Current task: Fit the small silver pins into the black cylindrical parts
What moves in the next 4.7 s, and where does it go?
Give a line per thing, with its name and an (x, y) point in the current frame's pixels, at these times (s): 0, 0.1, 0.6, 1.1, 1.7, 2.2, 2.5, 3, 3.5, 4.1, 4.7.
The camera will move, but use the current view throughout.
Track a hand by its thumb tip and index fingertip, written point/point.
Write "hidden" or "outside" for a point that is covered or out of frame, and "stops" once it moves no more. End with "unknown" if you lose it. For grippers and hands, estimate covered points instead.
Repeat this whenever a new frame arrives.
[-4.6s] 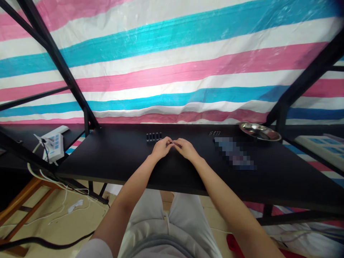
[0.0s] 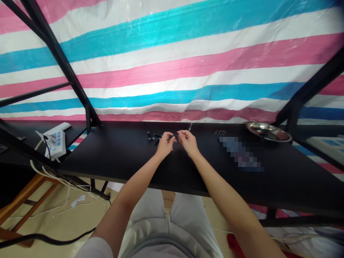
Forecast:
left hand: (174, 138)/(172, 136) (174, 138)/(172, 137) (172, 134)/(171, 142) (167, 132)/(165, 131) (133, 160)/(134, 153) (120, 166)/(126, 156) (120, 160)/(124, 160) (145, 141)/(144, 141) (152, 138)/(152, 137) (151, 140)/(148, 137) (171, 145)/(170, 139)

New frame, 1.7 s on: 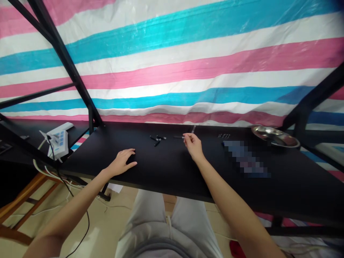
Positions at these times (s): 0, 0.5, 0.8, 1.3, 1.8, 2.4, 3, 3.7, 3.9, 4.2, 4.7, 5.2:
black cylindrical part: (178, 137) (178, 137) (178, 137) (178, 138) (179, 136) (178, 136) (174, 142) (174, 145) (174, 146) (172, 145) (175, 143) (188, 131)
small silvery pin piece: hidden hidden hidden hidden hidden hidden hidden (180, 143) (179, 146) (179, 149) (200, 132) (196, 130)
left hand: (135, 162)/(136, 154) (121, 168)/(128, 158) (122, 162)/(126, 162) (147, 143)/(147, 143) (154, 139)/(154, 139) (153, 142)/(151, 139) (174, 148)/(173, 142) (172, 145)/(171, 151) (172, 144)/(171, 147) (176, 148)/(173, 146) (179, 146)/(178, 144) (190, 134)/(189, 133)
right hand: (185, 135)/(183, 135) (185, 135)/(183, 136) (185, 135)/(183, 136) (185, 135)/(184, 136) (186, 134)/(184, 135) (186, 134)/(184, 135) (180, 137)/(179, 137) (183, 142)/(180, 142) (181, 147)/(179, 146) (180, 151)/(178, 150) (196, 136)/(196, 135) (193, 135)/(194, 135)

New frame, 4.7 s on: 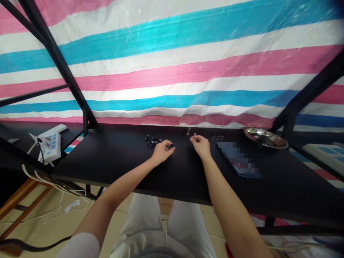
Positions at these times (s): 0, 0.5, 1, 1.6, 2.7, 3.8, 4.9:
black cylindrical part: (170, 146) (183, 134) (183, 135) hidden hidden hidden hidden
black cylindrical part: (157, 140) (157, 140) (157, 140) (157, 140) (169, 138) (170, 140) (164, 139)
left hand: (174, 149)/(173, 146) (185, 136)/(184, 136) (184, 137)/(182, 137) (173, 144)/(173, 148) (167, 139)/(165, 137) (167, 142)/(168, 140) (169, 142)/(168, 139)
right hand: (190, 138)/(190, 138) (188, 137)/(189, 138) (188, 137)/(189, 137) (181, 139)/(181, 140) (175, 140)/(174, 138) (175, 138)/(176, 140) (173, 144)/(172, 142)

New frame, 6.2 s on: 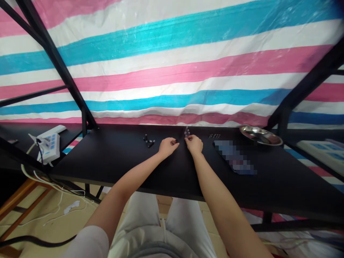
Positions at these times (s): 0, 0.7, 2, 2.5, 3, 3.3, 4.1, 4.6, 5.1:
black cylindrical part: (150, 145) (150, 145) (157, 142) (165, 143) (161, 142) (161, 141) (158, 142) (165, 144) (179, 140)
small silvery pin piece: hidden hidden (161, 140) (169, 142) (166, 142) (167, 142) (186, 141) (187, 139) (189, 140)
left hand: (179, 144)/(177, 143) (182, 139)/(180, 138) (154, 145)/(154, 144) (160, 143)/(161, 142) (157, 139)/(157, 146) (162, 142)/(161, 142) (162, 142)/(160, 142) (168, 145)/(167, 144) (181, 140)/(180, 139)
right hand: (186, 138)/(187, 139) (186, 138)/(187, 139) (172, 138)/(172, 140) (169, 137)/(171, 146) (167, 141)/(166, 140) (166, 143)/(165, 141) (184, 144)/(184, 144) (186, 140)/(187, 141) (186, 141)/(188, 141)

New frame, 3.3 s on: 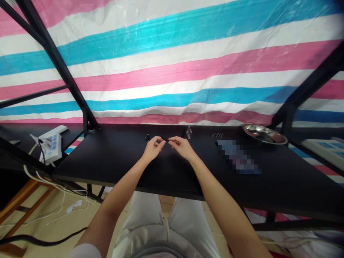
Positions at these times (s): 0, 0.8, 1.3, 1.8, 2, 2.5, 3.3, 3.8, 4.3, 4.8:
black cylindrical part: (163, 140) (160, 141) (167, 143) (181, 139) (182, 140) hidden hidden hidden hidden hidden
small silvery pin piece: (169, 142) (188, 141) (190, 139) stops
black cylindrical part: hidden hidden hidden hidden hidden hidden hidden (157, 133) (161, 124) (164, 121)
black cylindrical part: hidden hidden hidden hidden hidden hidden hidden (160, 135) (169, 141) (169, 139)
left hand: (164, 142)/(163, 142) (164, 142)/(163, 141) (171, 144)/(169, 143) (184, 139)/(182, 139) (185, 141)/(183, 140) (179, 143)/(180, 139) (152, 137)/(147, 129) (153, 134)/(153, 133) (165, 134)/(165, 132) (164, 123)/(166, 125)
right hand: (169, 142)/(168, 141) (186, 143)/(187, 143) (189, 140)/(190, 140) (189, 141)/(190, 140) (189, 142)/(192, 143) (188, 141)/(189, 144) (181, 141)/(182, 146) (176, 139)/(178, 143) (171, 142)/(169, 143) (171, 141)/(168, 141)

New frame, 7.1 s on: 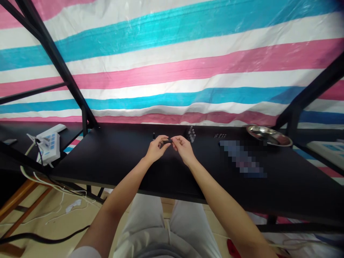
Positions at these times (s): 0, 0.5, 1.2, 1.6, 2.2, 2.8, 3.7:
black cylindrical part: (167, 142) (167, 141) (161, 141) (161, 140) (177, 144) (186, 143) hidden
small silvery pin piece: (171, 141) (173, 139) (172, 139) (169, 143) (196, 142) (195, 143) hidden
left hand: (169, 144)/(168, 138) (167, 141)/(167, 144) (162, 134)/(161, 146) (162, 135)/(161, 139) (182, 145)/(179, 144) (188, 144)/(187, 144) (156, 137)/(153, 128)
right hand: (172, 138)/(171, 140) (174, 138)/(172, 140) (177, 138)/(175, 138) (173, 148)/(172, 147) (194, 145)/(194, 145) (194, 145)/(194, 144) (194, 139)/(197, 145)

